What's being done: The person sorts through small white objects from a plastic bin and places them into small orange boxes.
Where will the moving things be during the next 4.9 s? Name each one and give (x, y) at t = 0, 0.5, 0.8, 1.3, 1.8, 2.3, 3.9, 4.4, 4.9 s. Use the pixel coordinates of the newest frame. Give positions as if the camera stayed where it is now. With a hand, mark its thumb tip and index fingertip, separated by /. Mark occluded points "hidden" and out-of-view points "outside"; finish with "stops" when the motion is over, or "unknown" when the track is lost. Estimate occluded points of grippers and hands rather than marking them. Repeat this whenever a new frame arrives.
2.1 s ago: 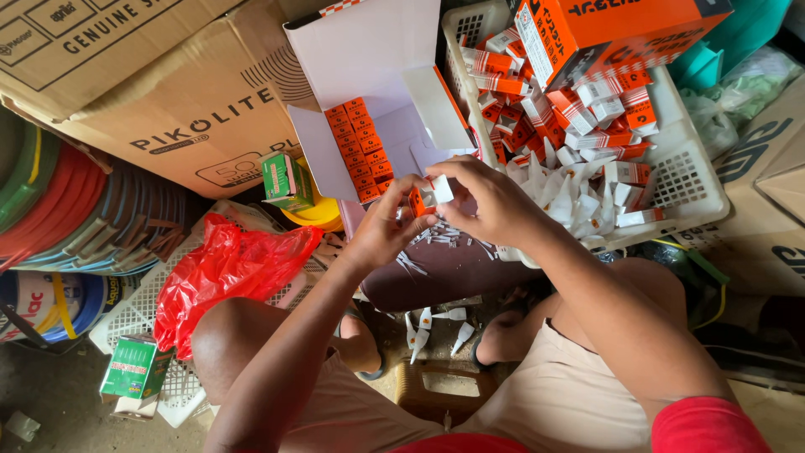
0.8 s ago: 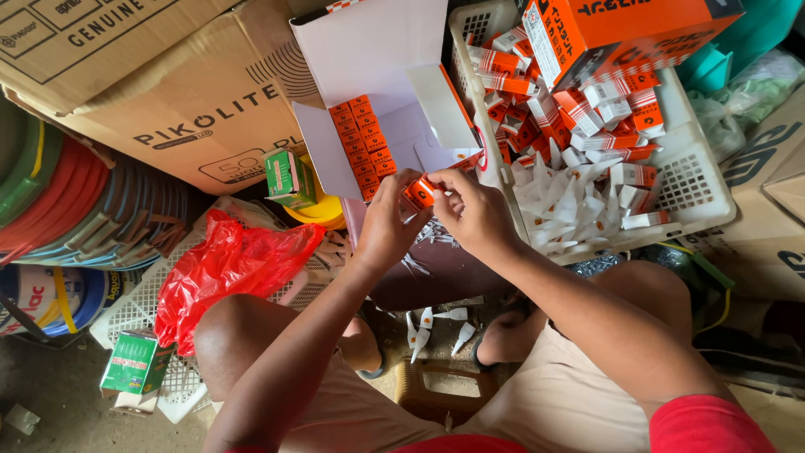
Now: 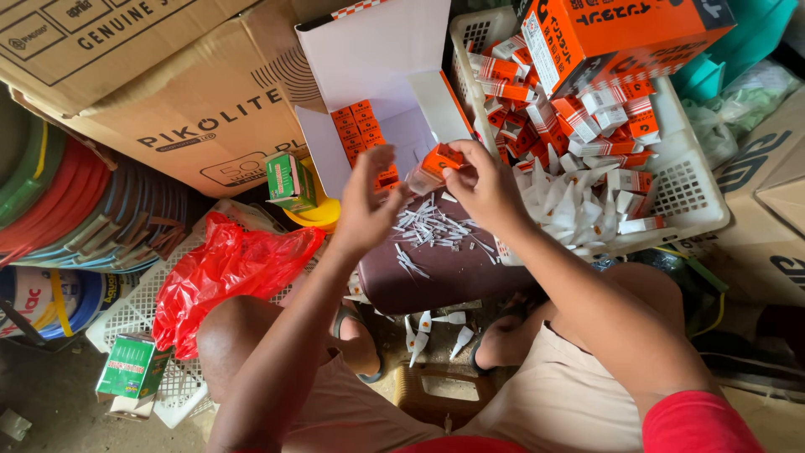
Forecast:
small orange glue box: (435, 167) (423, 167) (425, 167) (409, 180) (392, 185) stops
left hand: (408, 185)/(393, 144) (378, 190)/(383, 181) (383, 197)/(386, 188) (370, 201)/(384, 180) (358, 203)/(374, 177) (365, 202)/(368, 170) (378, 211)/(370, 170) unknown
right hand: (447, 171)/(451, 149) (436, 173)/(429, 151) (436, 173)/(431, 152) (421, 179)/(409, 165) (405, 189)/(392, 173) (406, 192)/(399, 155) (378, 113)/(385, 108) (539, 123)/(538, 117) (554, 144)/(553, 138)

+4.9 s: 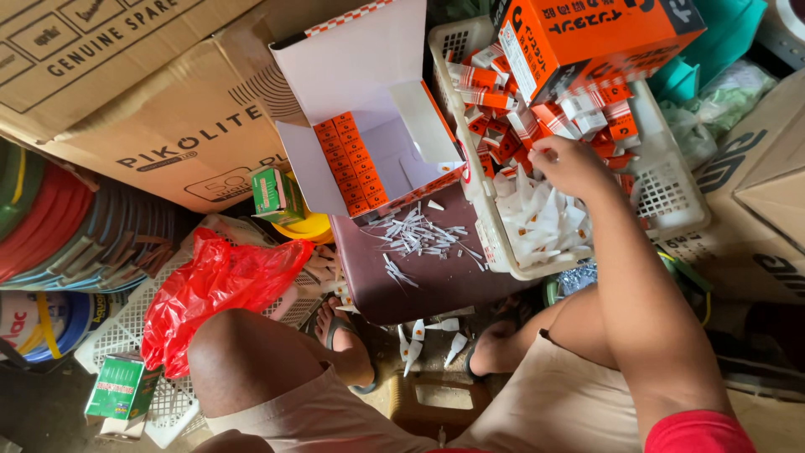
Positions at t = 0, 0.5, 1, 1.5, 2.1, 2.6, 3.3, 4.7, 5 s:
small orange glue box: (527, 127) (527, 127) (527, 127) (526, 125) (490, 151) (418, 224) (409, 211) (405, 218) (407, 226)
right hand: (534, 157)/(534, 150) (548, 153)/(544, 154) (505, 164)/(508, 140) (523, 147)/(525, 131) (508, 156)/(501, 144) (425, 220)/(428, 194) (427, 199)/(416, 189) (420, 193)/(414, 182) (421, 203)/(407, 191)

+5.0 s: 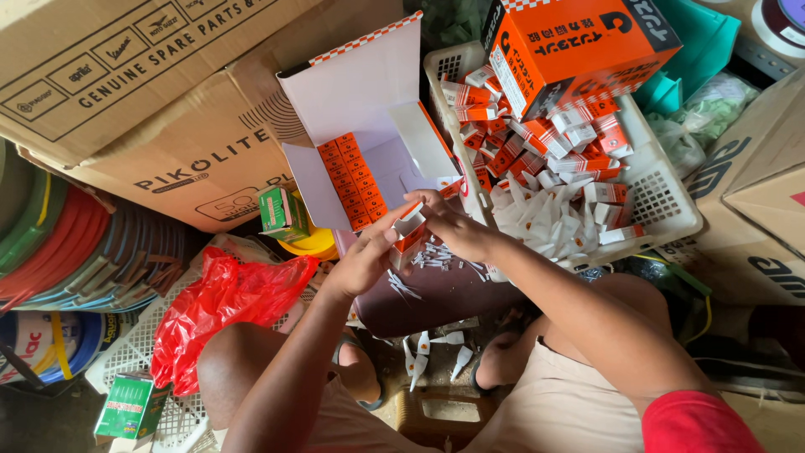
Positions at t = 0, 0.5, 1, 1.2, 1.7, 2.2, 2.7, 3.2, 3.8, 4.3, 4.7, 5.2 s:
small orange glue box: (409, 232) (408, 235) (402, 231) (400, 230) (395, 229) (398, 229) (406, 235) (415, 247) (408, 243) (375, 220) stops
small white glue bottle: hidden hidden hidden hidden hidden (515, 156) (453, 193) (429, 216) (412, 223) hidden hidden hidden
left hand: (395, 234)/(419, 202) (396, 233)/(420, 210) (387, 219)/(411, 206) (383, 214)/(412, 210) (372, 209)/(407, 203) (374, 209)/(407, 203) (383, 211)/(422, 217) (403, 216)/(431, 237) (387, 216)/(426, 233) (348, 200)/(393, 207) stops
right hand: (421, 209)/(408, 200) (435, 216)/(432, 199) (499, 229)/(496, 203) (499, 220)/(502, 204) (497, 226)/(503, 217) (517, 159)/(516, 150) (474, 180)/(468, 183) (445, 214)/(442, 207) (430, 210)/(424, 198) (419, 251)/(422, 254) (420, 296)/(428, 291) (426, 249)/(429, 254)

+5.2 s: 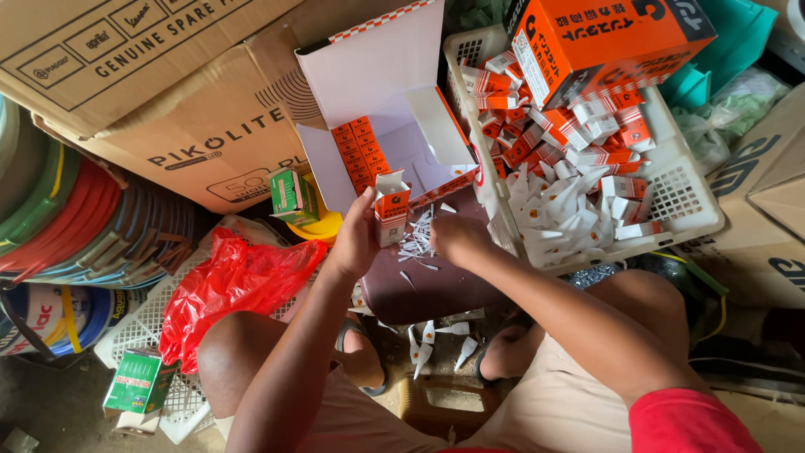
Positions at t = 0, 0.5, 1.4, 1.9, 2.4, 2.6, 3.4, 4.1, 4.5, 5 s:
small orange glue box: (391, 209) (405, 221) (422, 229) (414, 218) (405, 213) (402, 212) (407, 215) (425, 229) (428, 228) (421, 233)
thin white nozzle tip: hidden (447, 184) (450, 204) hidden hidden hidden hidden hidden hidden hidden
left hand: (368, 186)/(414, 198) (384, 196)/(423, 212) (414, 207)/(434, 223) (400, 194)/(428, 212) (383, 191)/(422, 199) (379, 191)/(419, 197) (387, 193)/(425, 203) (416, 202)/(441, 219) (414, 208)/(443, 217) (404, 211)/(441, 226)
right hand: (439, 238)/(442, 243) (474, 190)/(473, 187) (470, 201)/(472, 200) (454, 188)/(453, 192) (460, 253)/(462, 259) (465, 258)/(469, 262) (463, 204)/(466, 200) (440, 208)/(440, 205) (436, 206)/(431, 203) (452, 210)/(437, 200)

